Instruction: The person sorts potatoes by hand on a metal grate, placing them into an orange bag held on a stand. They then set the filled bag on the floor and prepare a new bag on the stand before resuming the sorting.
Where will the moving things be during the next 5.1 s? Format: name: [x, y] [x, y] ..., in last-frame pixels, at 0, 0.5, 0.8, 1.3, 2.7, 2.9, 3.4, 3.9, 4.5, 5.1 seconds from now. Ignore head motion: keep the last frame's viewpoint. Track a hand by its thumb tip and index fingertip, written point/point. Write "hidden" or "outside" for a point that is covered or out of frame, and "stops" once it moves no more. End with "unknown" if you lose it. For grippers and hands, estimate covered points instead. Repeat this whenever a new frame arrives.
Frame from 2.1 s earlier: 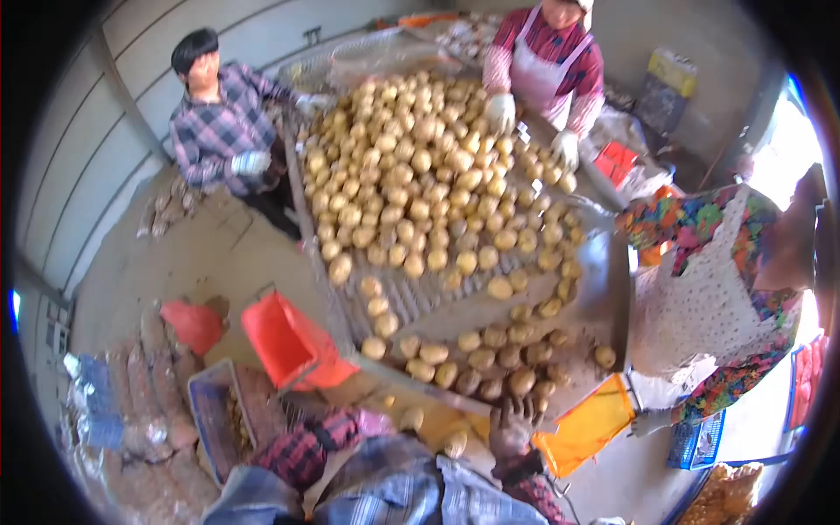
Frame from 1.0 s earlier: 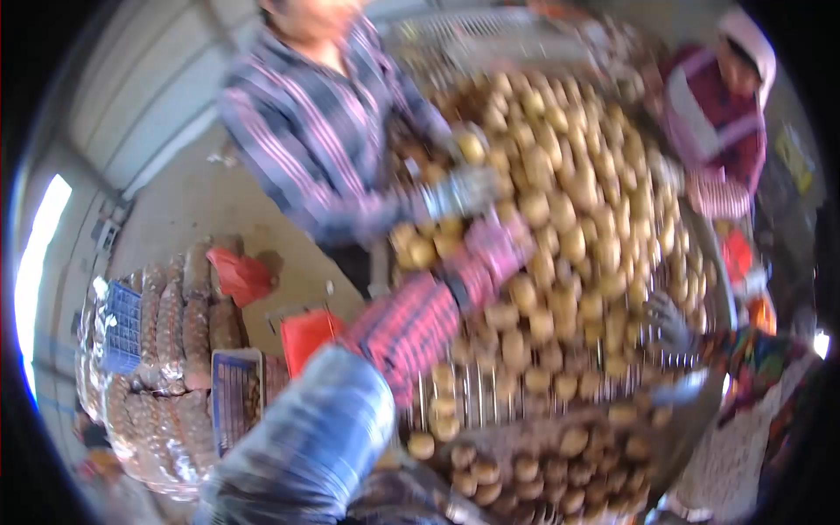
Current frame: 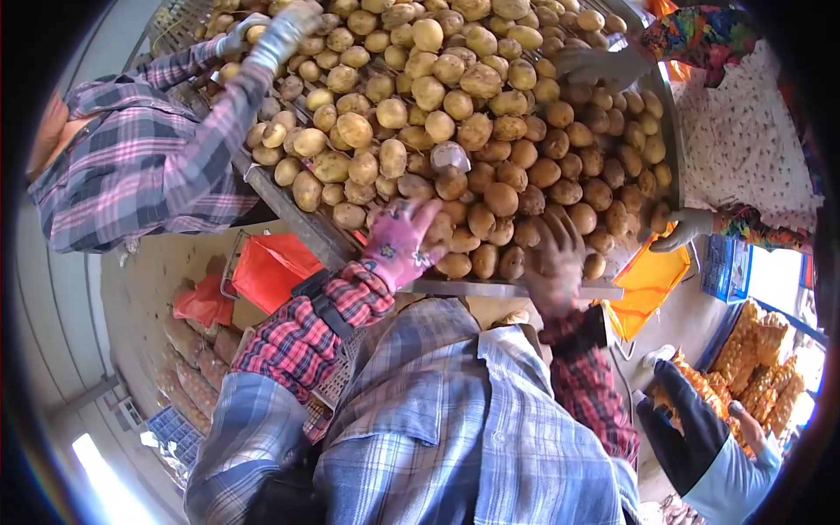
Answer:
brown potato: [436, 230] [400, 214] [393, 209] [374, 230] hidden hidden hidden [422, 135] [423, 145] [422, 203]
left hand: [443, 247]/[440, 203] [394, 212]/[407, 195] [378, 192]/[399, 191] [362, 199]/[381, 201] [396, 100]/[379, 65] [433, 126]/[427, 90] [476, 150]/[490, 116] [417, 108]/[430, 102] [402, 124]/[426, 125] [403, 172]/[420, 171]
right hand: [526, 244]/[537, 214] [557, 178]/[557, 155] [528, 217]/[534, 189] [472, 157]/[469, 134] [424, 61]/[431, 29] [446, 112]/[441, 76] [518, 74]/[531, 47] [483, 65]/[487, 29] [519, 130]/[524, 105] [506, 132]/[518, 113]

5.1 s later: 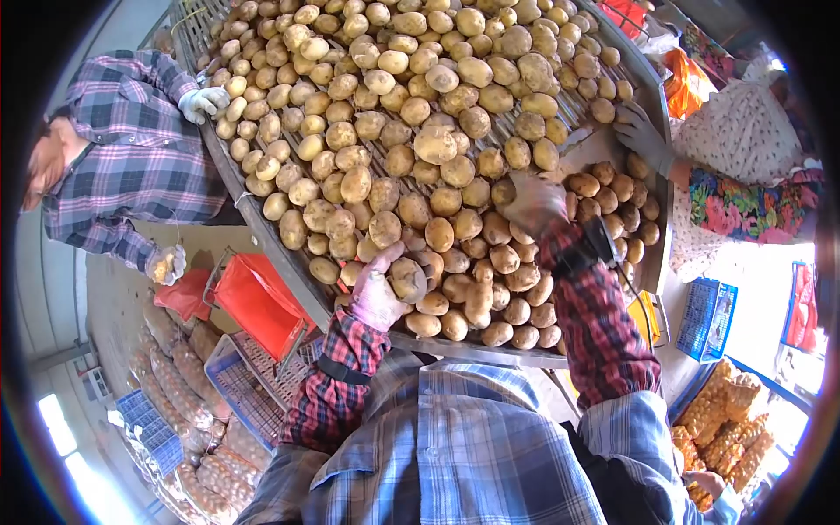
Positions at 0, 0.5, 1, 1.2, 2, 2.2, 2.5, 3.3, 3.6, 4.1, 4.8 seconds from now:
brown potato: [406, 280] [405, 323] [384, 338] [356, 354] hidden hidden hidden hidden hidden hidden hidden
brown potato: [505, 194] [416, 282] [399, 299] [358, 316] hidden hidden hidden hidden hidden hidden hidden
brown potato: hidden hidden hidden hidden hidden hidden hidden [430, 297] [418, 309] [433, 334] [426, 343]
left hand: [391, 245]/[408, 244] [400, 279]/[416, 272] [367, 294]/[408, 292] [332, 316]/[373, 308] [233, 421]/[240, 406] [235, 387]/[238, 378] [344, 346]/[337, 321] [409, 282]/[423, 274] [411, 282]/[421, 287] [458, 302]/[467, 290] [429, 305]/[446, 294]
right hand: [505, 205]/[522, 184] [446, 285]/[473, 249] [544, 240]/[552, 203] [547, 224]/[556, 188] [308, 390]/[305, 360] [358, 362]/[355, 328] [488, 363]/[490, 336] [513, 299]/[525, 293] [533, 316]/[538, 294] [504, 260]/[515, 237] [567, 243]/[571, 219]

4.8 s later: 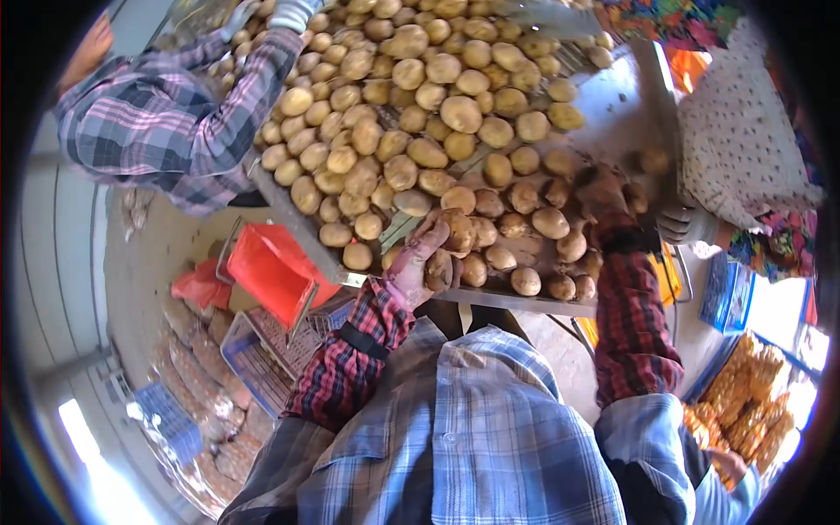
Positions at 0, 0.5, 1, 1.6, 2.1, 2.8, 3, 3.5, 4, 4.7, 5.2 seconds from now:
brown potato: [438, 270] [398, 311] [361, 343] [264, 422] hidden hidden hidden hidden hidden hidden hidden
blemished potato: [457, 234] [399, 272] [357, 312] [240, 407] hidden hidden hidden hidden hidden hidden hidden
left hand: [439, 224]/[458, 220] [381, 271]/[406, 265] [339, 317]/[358, 311] [247, 420]/[250, 407] [259, 400]/[261, 393] [418, 258]/[413, 227] [420, 230]/[413, 189] [417, 178]/[422, 166] [402, 138]/[426, 140] [422, 225]/[432, 184] [448, 235]/[433, 197]
right hand: [580, 184]/[581, 161] [587, 217]/[585, 206] [531, 229]/[523, 216] [253, 394]/[255, 384] [362, 353]/[362, 345] [553, 307]/[553, 286] [494, 281]/[493, 250] [542, 172]/[544, 143] [475, 181]/[472, 153] [565, 216]/[589, 183] [558, 310]/[577, 278]

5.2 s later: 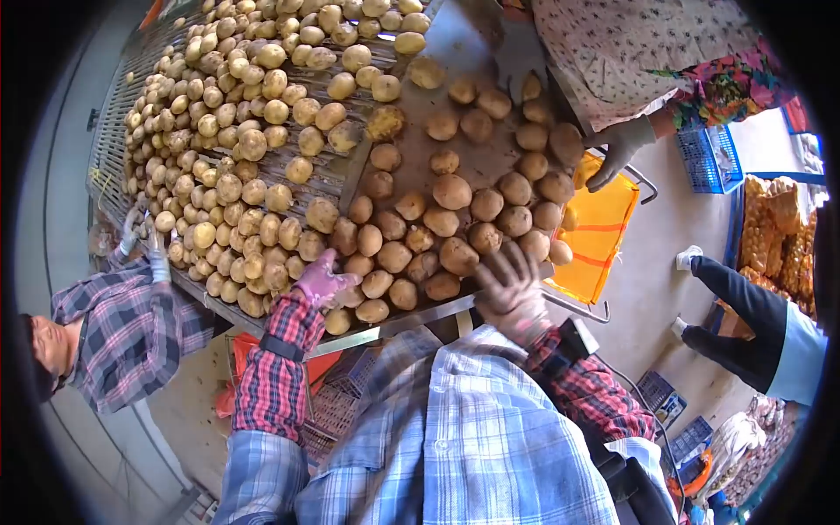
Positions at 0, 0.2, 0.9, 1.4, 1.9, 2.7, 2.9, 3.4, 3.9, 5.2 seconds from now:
small blemished potato: [419, 238] [419, 238] [419, 238] [348, 255] [371, 260] hidden hidden hidden hidden [244, 172]
left hand: [357, 280]/[337, 251] [372, 266]/[350, 243] [392, 231]/[403, 224] [343, 251]/[339, 238] [372, 271]/[363, 247] [300, 300]/[281, 281] [271, 312]/[234, 287] [319, 297]/[296, 255] [226, 204]/[223, 191] [242, 182]/[223, 167]
right hand: [484, 297]/[483, 258] [484, 290]/[481, 264] [424, 163]/[426, 143] [468, 242]/[466, 224] [452, 291]/[447, 258] [420, 254]/[404, 228] [325, 228]/[324, 196] [249, 238]/[234, 214] [272, 155]/[273, 136] [253, 105]/[243, 72]

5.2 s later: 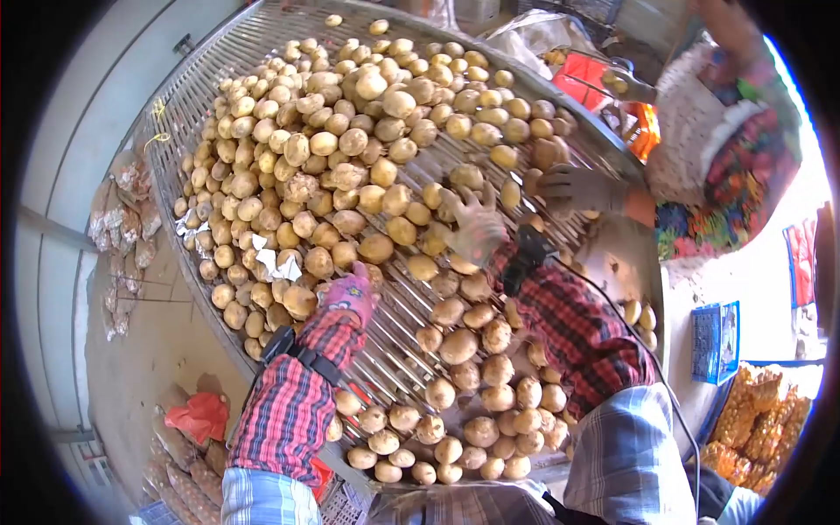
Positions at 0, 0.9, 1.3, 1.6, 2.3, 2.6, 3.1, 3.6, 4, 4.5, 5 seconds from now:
small blemished potato: [370, 277] hidden hidden hidden [521, 500] [514, 512] [446, 491] hidden hidden hidden hidden
large round potato: hidden [480, 432] [480, 432] [480, 432] [524, 456] [517, 466] [434, 460] outside hidden hidden hidden
small yellow potato: hidden hidden hidden hidden hidden hidden hidden hidden [407, 470] [441, 440] [447, 459]
left hand: [376, 298]/[353, 262] [458, 397]/[443, 355] [457, 395]/[441, 357] [453, 403]/[441, 368] [538, 485]/[534, 457] [533, 496]/[528, 468] [425, 481]/[433, 466] outside [411, 498]/[402, 481] [442, 450]/[433, 429] [445, 462]/[445, 443]
right hand: [436, 229]/[443, 181] [586, 222]/[594, 218] [595, 288]/[596, 274] [580, 355]/[595, 336] [598, 397]/[607, 368] [614, 361]/[622, 347] [599, 370]/[606, 349] [556, 401]/[574, 375] [557, 449]/[572, 433] [601, 434]/[606, 420] [570, 430]/[575, 411]

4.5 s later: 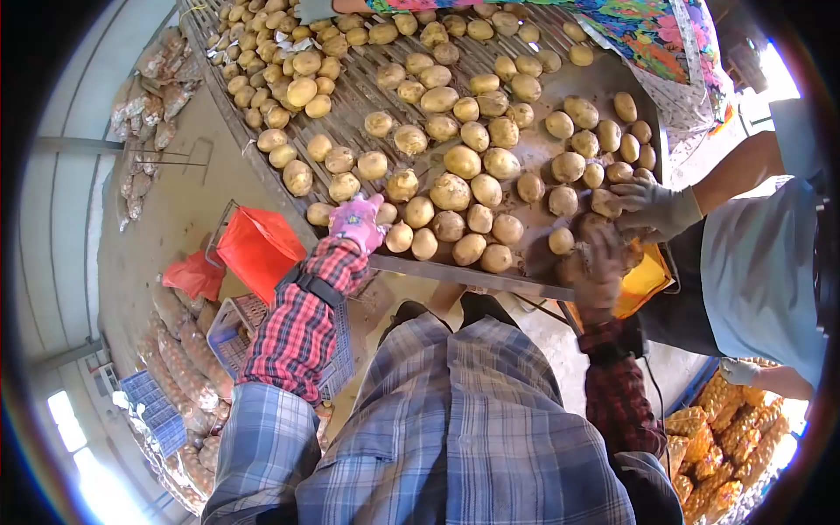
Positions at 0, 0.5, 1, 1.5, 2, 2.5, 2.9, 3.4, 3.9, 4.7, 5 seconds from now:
small yellow potato: [383, 213] [373, 209] [350, 185] hidden hidden hidden hidden hidden hidden hidden hidden
left hand: [383, 229]/[378, 202] [371, 212]/[377, 194] [357, 193]/[359, 168] [410, 204]/[416, 161] [407, 204]/[416, 167] [405, 204]/[415, 167] [410, 202]/[420, 166] [416, 200]/[425, 162] [375, 244]/[373, 203] [456, 256]/[440, 235] [526, 262]/[527, 221]
right hand: [577, 255]/[582, 228] [538, 240]/[543, 210] [479, 194]/[479, 166] [526, 142]/[554, 119] [509, 199]/[516, 183] [423, 100]/[448, 65] [534, 54]/[565, 52] [492, 125]/[509, 98] [585, 227]/[599, 201] [611, 214]/[623, 205] [588, 241]/[577, 231]

